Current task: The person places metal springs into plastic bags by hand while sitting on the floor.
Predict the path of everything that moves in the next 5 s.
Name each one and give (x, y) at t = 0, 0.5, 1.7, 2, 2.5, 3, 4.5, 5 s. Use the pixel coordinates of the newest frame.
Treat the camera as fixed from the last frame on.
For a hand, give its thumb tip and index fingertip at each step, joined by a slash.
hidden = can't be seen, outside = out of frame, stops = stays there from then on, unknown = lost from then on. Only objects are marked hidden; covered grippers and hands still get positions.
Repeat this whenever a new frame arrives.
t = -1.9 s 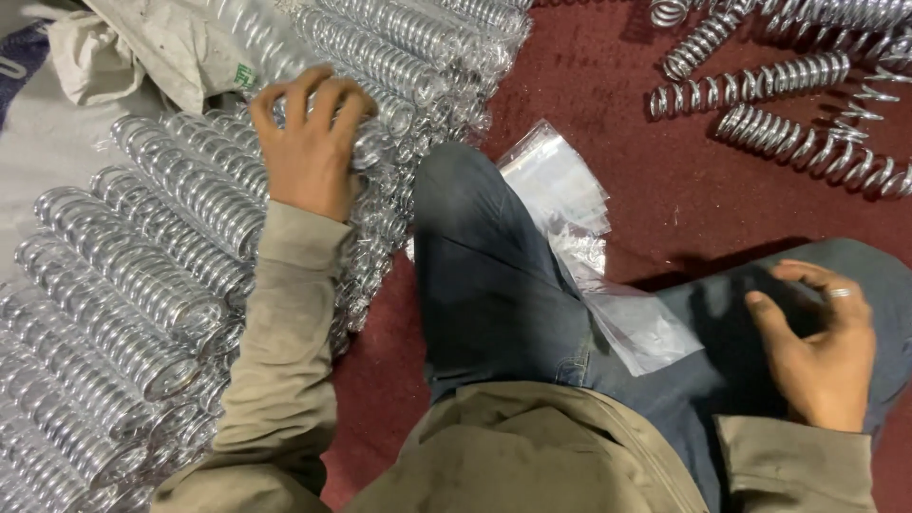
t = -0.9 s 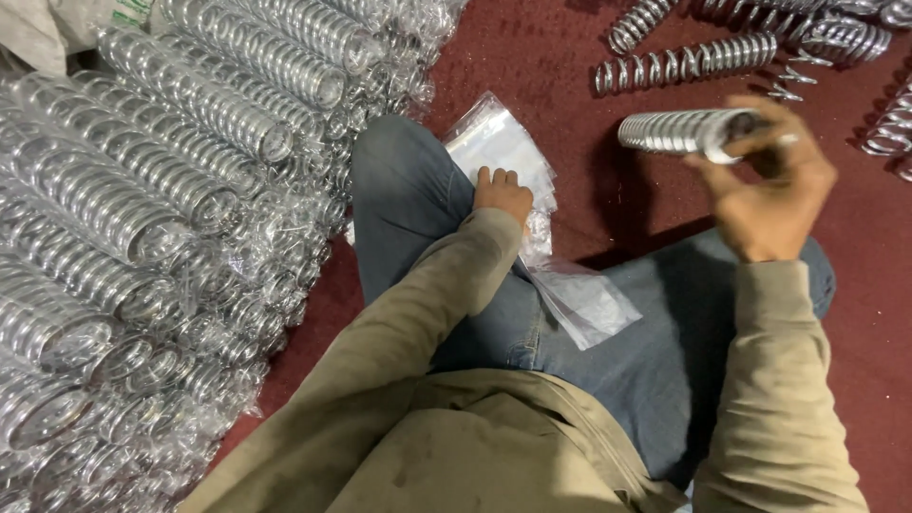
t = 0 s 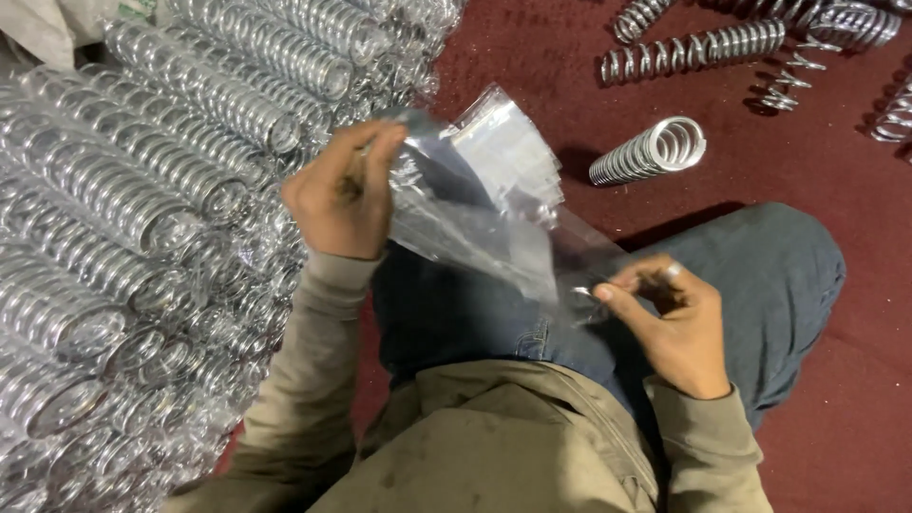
chrome coil spring: (648, 151) (648, 151) (648, 151) (648, 151) (640, 122) (618, 258) (232, 53) (232, 53)
clear plastic bag: (492, 235) (513, 340) (708, 145) (670, 151) (649, 104) (611, 262) (232, 53) (232, 53)
chrome coil spring: (691, 51) (691, 51) (691, 51) (691, 51) (691, 51) (691, 51) (675, 51) (662, 140)
clear plastic bag: hidden (577, 343) (577, 343) (577, 343) (577, 343) (577, 343) (577, 343) (534, 279)
left hand: (402, 138)/(402, 133) (542, 246)/(562, 243) (617, 135)/(619, 145) (590, 154)/(584, 158) (623, 197)/(599, 167) (641, 265)/(650, 228) (498, 273)/(476, 232) (446, 230)/(463, 211)
right hand: (598, 285)/(614, 276) (684, 246)/(667, 253) (664, 148)/(658, 150) (657, 174)/(653, 156) (602, 213)/(628, 168) (625, 259)/(608, 260) (595, 95)/(632, 58) (674, 99)/(692, 122)

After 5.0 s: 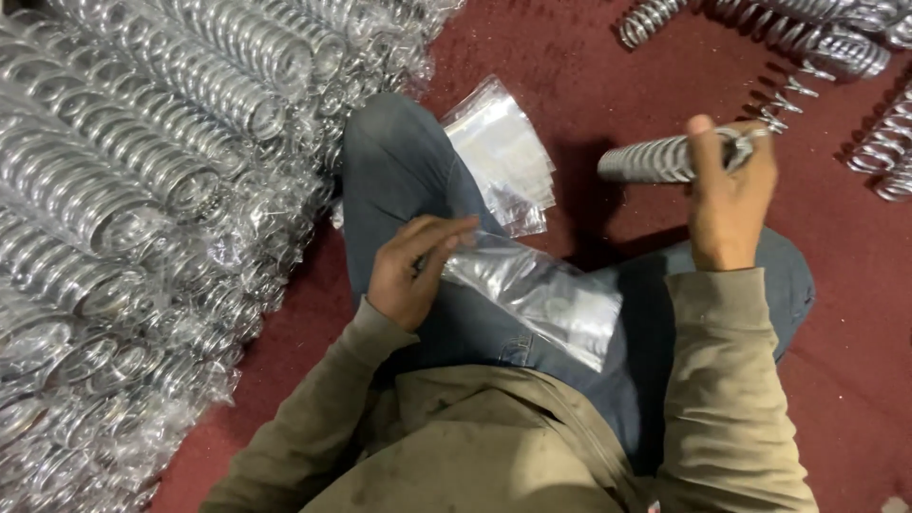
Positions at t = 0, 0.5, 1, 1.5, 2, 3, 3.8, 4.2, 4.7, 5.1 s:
chrome coil spring: (673, 158) (649, 175) (649, 175) (649, 175) (649, 175) (632, 201) (645, 283) (654, 313) (464, 183) (249, 35)
clear plastic bag: (534, 292) (526, 285) (510, 322) (487, 401) (608, 245) (656, 180) (642, 285) (653, 313) (464, 183) (249, 35)
left hand: (454, 241)/(473, 221) (490, 222)/(505, 205) (438, 300)/(444, 294) (597, 263)/(611, 290) (675, 143)/(677, 151) (623, 221)/(617, 172) (653, 286)/(673, 238) (640, 319)/(673, 268) unknown
right hand: (698, 122)/(712, 148) (568, 288)/(567, 235) (689, 289)/(666, 302) (649, 293)/(655, 301) (722, 157)/(712, 160) (632, 226)/(634, 199) (634, 277)/(640, 284) (657, 297)/(691, 248) (638, 307)/(652, 289) (719, 184)/(743, 161)

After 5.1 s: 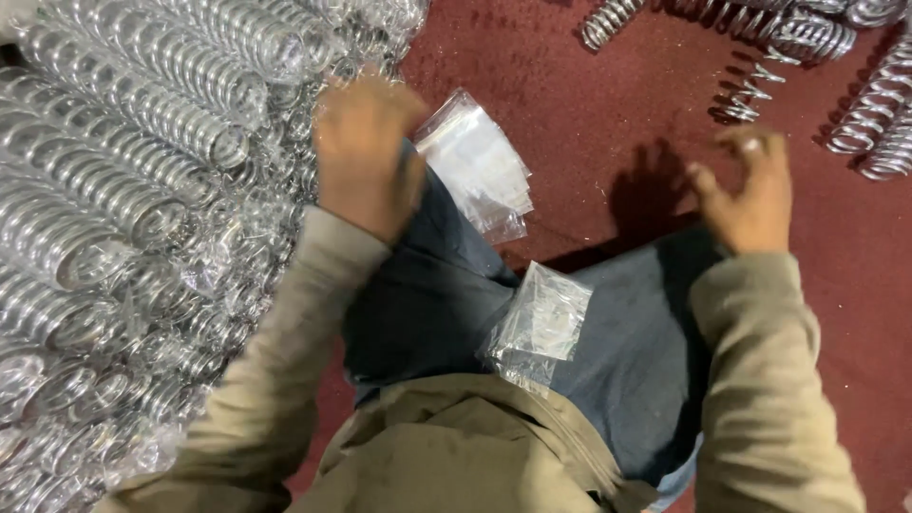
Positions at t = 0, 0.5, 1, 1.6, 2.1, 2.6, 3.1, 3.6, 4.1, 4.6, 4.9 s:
chrome coil spring: (755, 88) (733, 101) (647, 193) (643, 180) (650, 180) (650, 180) (650, 180) (650, 180) (650, 180) (650, 180) (643, 199)
clear plastic bag: (539, 322) (498, 244) (489, 243) (479, 231) (525, 266) (534, 275) (531, 355) (571, 300) (636, 133) (646, 144) (667, 162)
left hand: (436, 153)/(419, 114) (492, 227)/(493, 216) (435, 210)/(454, 232) (430, 213)/(448, 197) (468, 241)/(493, 236) (473, 245)/(493, 253) (602, 312)/(605, 284) (641, 198)/(641, 213) (634, 156)/(626, 154) (590, 184)/(583, 184) (608, 221)/(604, 173)
right hand: (693, 173)/(715, 147) (637, 193)/(648, 176) (568, 226)/(596, 190) (652, 178)/(660, 151) (546, 274)/(551, 222) (635, 258)/(619, 261) (631, 269)/(654, 282) (670, 242)/(671, 239) (674, 161)/(657, 178) (632, 185)/(635, 190) (639, 212)/(646, 188)

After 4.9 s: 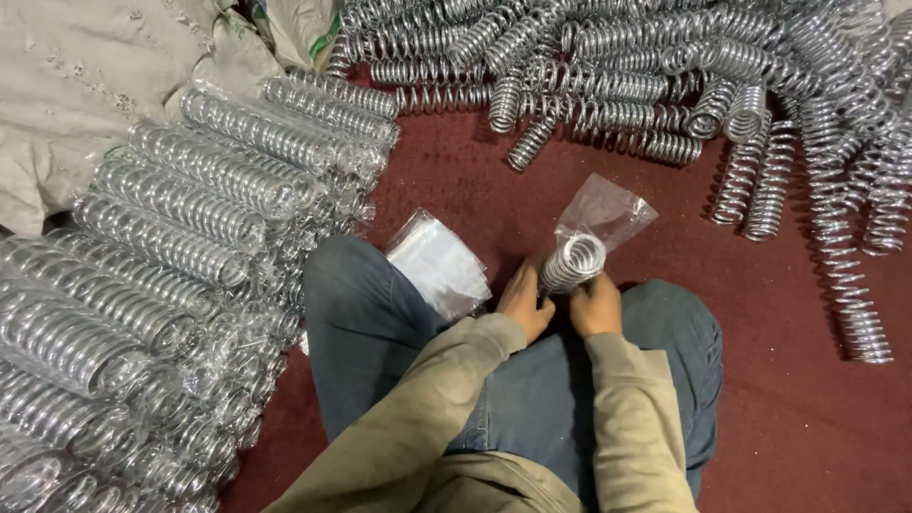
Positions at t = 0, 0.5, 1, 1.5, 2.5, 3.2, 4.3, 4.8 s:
chrome coil spring: (573, 264) (530, 267) (542, 359) (193, 194) (217, 230) (217, 230) (217, 230) hidden
clear plastic bag: (591, 235) (537, 265) (559, 356) (205, 189) (217, 230) (217, 230) (217, 230) hidden
stack of clear plastic bags: (437, 264) (437, 264) (437, 264) (437, 264) (419, 251) (440, 289) (472, 323) (475, 251)
left hand: (548, 285)/(538, 247) (545, 323)/(516, 263) (566, 366)/(563, 337) (279, 248)/(246, 227) (325, 356)/(319, 336) (333, 361)/(333, 348) (334, 389)/(312, 385) (327, 374)/(310, 377)
right hand: (579, 277)/(581, 257) (545, 301)/(540, 271) (556, 344)/(561, 301) (473, 314)/(476, 294) (418, 261)/(404, 223) (445, 305)/(425, 257) (485, 333)/(483, 310) (533, 214)/(542, 176)

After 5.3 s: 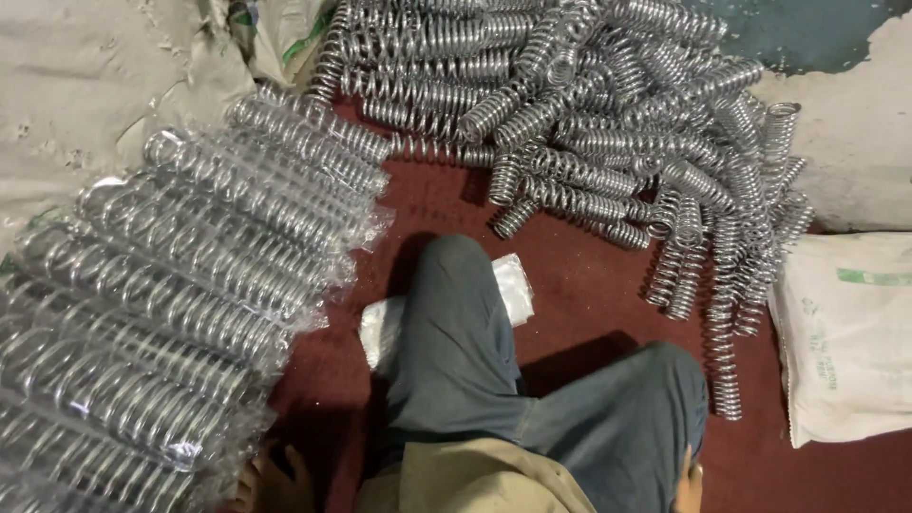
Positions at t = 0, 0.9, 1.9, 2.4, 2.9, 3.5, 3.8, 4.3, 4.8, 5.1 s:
chrome coil spring: (577, 201) (577, 201) (577, 201) (563, 200) (579, 280) (600, 287) stops
clear plastic bag: hidden hidden hidden hidden (463, 257) (648, 389) (652, 387) (643, 390) (623, 359) (646, 338)
left hand: (291, 447)/(270, 450) (378, 329)/(351, 317) (375, 364)/(372, 354) (465, 277)/(451, 270) (449, 250)/(447, 248) (633, 360)/(642, 343) (635, 356)/(632, 356) (641, 349)/(638, 336) (614, 311)/(617, 325) (633, 295)/(628, 302)

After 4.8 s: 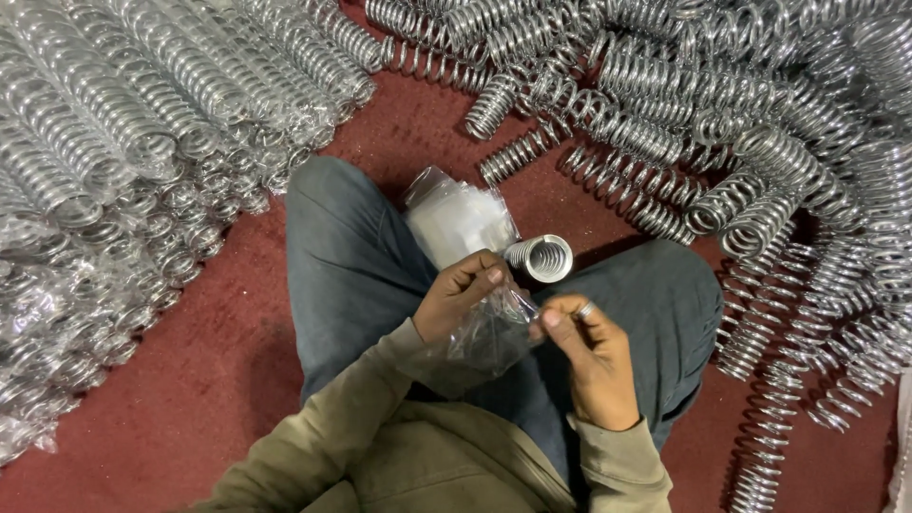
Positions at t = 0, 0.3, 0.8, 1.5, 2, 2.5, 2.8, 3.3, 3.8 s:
chrome coil spring: (539, 256) (539, 256) (539, 256) (539, 256) (539, 256) (539, 256) (539, 256) (547, 248) (528, 286)
clear plastic bag: (487, 336) (534, 321) (531, 315) (553, 279) (551, 263) (537, 276) (501, 263) (556, 239) (539, 275)
left hand: (501, 272)/(505, 293) (527, 255)/(524, 265) (520, 258)/(526, 270) (531, 210)/(534, 215) (523, 213)/(525, 228) (510, 239)/(502, 236) (497, 249)/(491, 253) (536, 275)/(526, 235) (557, 287)/(564, 255)
right hand: (548, 312)/(541, 321) (575, 244)/(578, 251) (566, 259)/(563, 272) (573, 225)/(563, 236) (572, 217)/(561, 233) (552, 232)/(544, 244) (531, 243)/(538, 251) (524, 284)/(541, 262) (531, 285)/(531, 280)

